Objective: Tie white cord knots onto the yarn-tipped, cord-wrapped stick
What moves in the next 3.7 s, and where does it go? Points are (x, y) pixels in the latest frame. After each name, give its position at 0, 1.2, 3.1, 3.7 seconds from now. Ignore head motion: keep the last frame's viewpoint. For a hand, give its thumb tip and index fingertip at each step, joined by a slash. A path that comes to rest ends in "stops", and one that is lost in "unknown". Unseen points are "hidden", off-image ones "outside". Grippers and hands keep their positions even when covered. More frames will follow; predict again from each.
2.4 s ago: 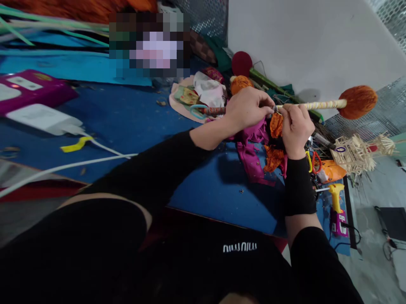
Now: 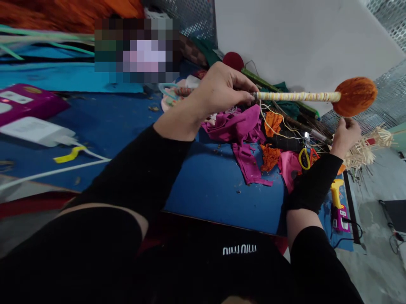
cord-wrapped stick with orange yarn tip: (279, 96) (281, 100) (278, 103) (291, 86)
white cord: (289, 121) (270, 110) hidden (267, 105)
left hand: (253, 100)/(258, 96) (261, 105)/(265, 104) (251, 102)/(258, 100) (262, 99)/(268, 97)
right hand: (343, 119)/(337, 120) (273, 103)/(270, 109) unknown

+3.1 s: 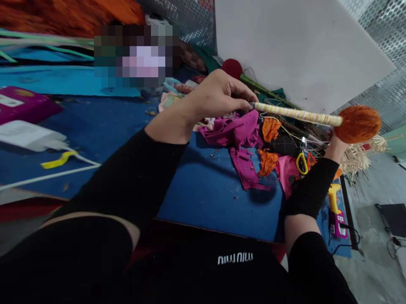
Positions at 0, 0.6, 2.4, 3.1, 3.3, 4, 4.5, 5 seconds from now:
cord-wrapped stick with orange yarn tip: (276, 110) (289, 93) (272, 126) (273, 128) (270, 118) (268, 115) (291, 99) (286, 96)
white cord: hidden (265, 111) (274, 124) (276, 134) (286, 125) (278, 122) (271, 120) (265, 112)
left hand: (249, 108)/(257, 106) (260, 106)/(266, 104) (263, 125)/(267, 116) unknown

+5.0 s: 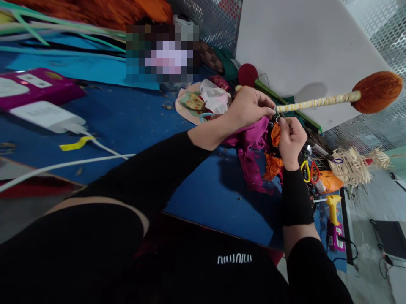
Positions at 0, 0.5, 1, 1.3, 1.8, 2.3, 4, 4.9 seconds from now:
cord-wrapped stick with orange yarn tip: (299, 106) (292, 112) (282, 126) (281, 129) (282, 129) (282, 134) (299, 108) (296, 105)
white cord: (278, 119) (278, 123) (280, 121) (279, 120) (279, 121) (282, 131) (300, 125) (280, 119)
left hand: (272, 112)/(277, 112) (271, 118)/(274, 116) (271, 127)/(275, 125) (274, 128)/(274, 127) (275, 130)/(275, 128) (274, 133)/(279, 129) (267, 109)/(273, 107) (268, 117)/(274, 114)
right hand: (283, 117)/(281, 131) (281, 121)/(278, 123) (284, 119)/(279, 122) (283, 121)/(278, 124) (280, 119)/(278, 123) (282, 124)/(282, 128) (330, 136)/(328, 137) (283, 120)/(277, 128)

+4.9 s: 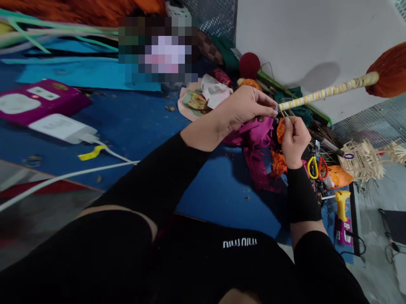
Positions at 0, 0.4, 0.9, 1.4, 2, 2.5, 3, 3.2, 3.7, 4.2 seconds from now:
cord-wrapped stick with orange yarn tip: (303, 101) (303, 106) (289, 125) (288, 134) (283, 129) (277, 111) (299, 106) (309, 98) (308, 98) (302, 107)
white cord: (285, 116) (285, 119) (285, 120) (288, 124) (293, 123) (326, 125) (304, 126) (299, 131) (286, 113) (284, 118)
left hand: (273, 114)/(280, 111) (275, 117)/(281, 114) (278, 126)/(282, 124) unknown
right hand: (289, 118)/(283, 126) (287, 121)/(280, 129) (282, 117)/(283, 120) (286, 119)/(285, 126) (298, 125)/(299, 124) (370, 134)/(365, 142) (340, 129)/(337, 135) (334, 122)/(336, 119) (287, 116)/(282, 124) (286, 121)/(279, 122)

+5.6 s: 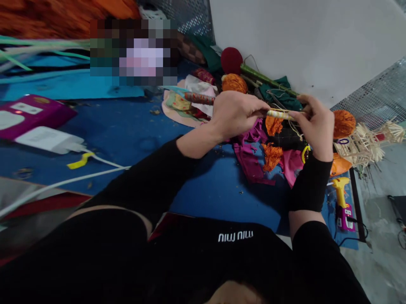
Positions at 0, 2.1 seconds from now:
cord-wrapped stick with orange yarn tip: (271, 112) outside
white cord: (289, 121) (321, 95)
left hand: (263, 113)/(271, 112) (209, 46)/(211, 28)
right hand: (291, 110)/(296, 100) (403, 84)/outside

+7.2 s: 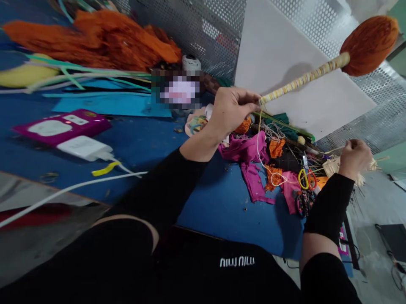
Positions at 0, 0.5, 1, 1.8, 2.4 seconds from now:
cord-wrapped stick with orange yarn tip: (289, 88) (286, 91) (289, 94) (296, 113) (288, 139)
white cord: (273, 176) (274, 178) (265, 169) (277, 133) (279, 169)
left hand: (262, 105)/(262, 103) (270, 106)/(263, 101) (270, 108)/(264, 103) (266, 127)/(272, 122) (273, 141)/(276, 139)
right hand: (343, 143)/(342, 141) (364, 138)/(356, 125) (330, 143)/(323, 151) (279, 137)/(273, 141) (287, 138)/(279, 139)

